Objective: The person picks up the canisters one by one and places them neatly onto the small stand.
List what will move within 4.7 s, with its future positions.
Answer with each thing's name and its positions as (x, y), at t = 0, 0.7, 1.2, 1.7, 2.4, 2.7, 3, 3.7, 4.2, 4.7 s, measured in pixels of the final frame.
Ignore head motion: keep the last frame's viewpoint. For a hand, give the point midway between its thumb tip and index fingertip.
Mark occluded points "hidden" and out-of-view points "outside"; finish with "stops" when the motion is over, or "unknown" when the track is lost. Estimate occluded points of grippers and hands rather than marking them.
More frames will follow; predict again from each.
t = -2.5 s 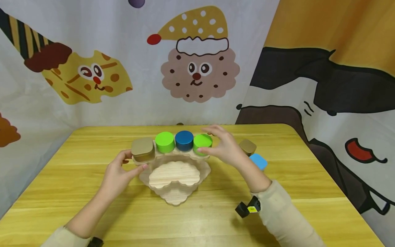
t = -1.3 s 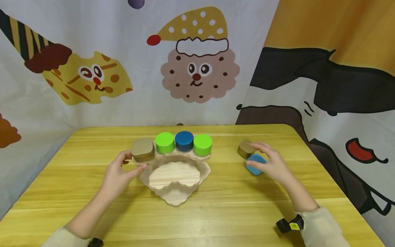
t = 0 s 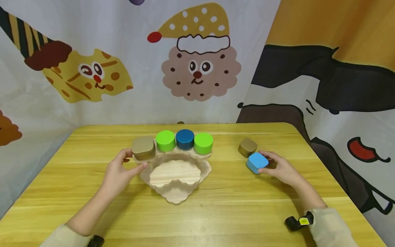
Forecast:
light blue square canister: (257, 163) (257, 163) (254, 162) (249, 162) (233, 164) (223, 164) (210, 167) (184, 171) (171, 170) (164, 170)
right hand: (260, 161) (260, 161) (257, 160) (252, 161) (236, 162) (225, 163) (212, 166) (185, 171) (171, 170) (163, 169)

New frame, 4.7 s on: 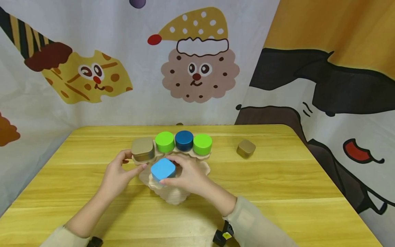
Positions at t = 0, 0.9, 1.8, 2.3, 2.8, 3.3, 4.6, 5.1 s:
right hand: (163, 170) (160, 170) (168, 169) (190, 170) (215, 166) (235, 156) (251, 147) (251, 147)

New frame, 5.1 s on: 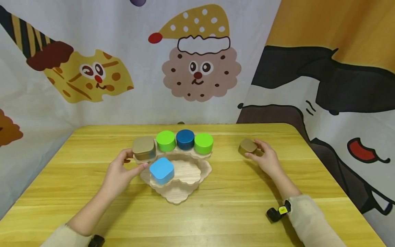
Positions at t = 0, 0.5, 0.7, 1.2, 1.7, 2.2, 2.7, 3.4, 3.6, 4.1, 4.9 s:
gold square canister: (248, 148) (248, 147) (247, 147) (248, 148) (247, 148) (243, 151) (235, 159) (216, 168) (209, 169) (197, 171) (188, 172)
right hand: (252, 146) (253, 146) (253, 147) (253, 148) (252, 149) (248, 152) (241, 162) (221, 170) (214, 171) (201, 173) (192, 173)

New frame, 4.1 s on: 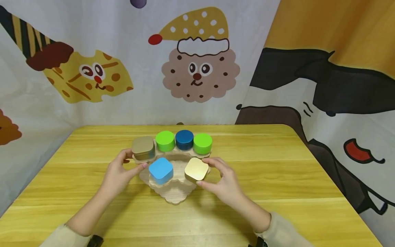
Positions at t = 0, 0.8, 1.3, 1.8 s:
gold square canister: (196, 170) (188, 171) stops
right hand: (200, 173) (191, 173) stops

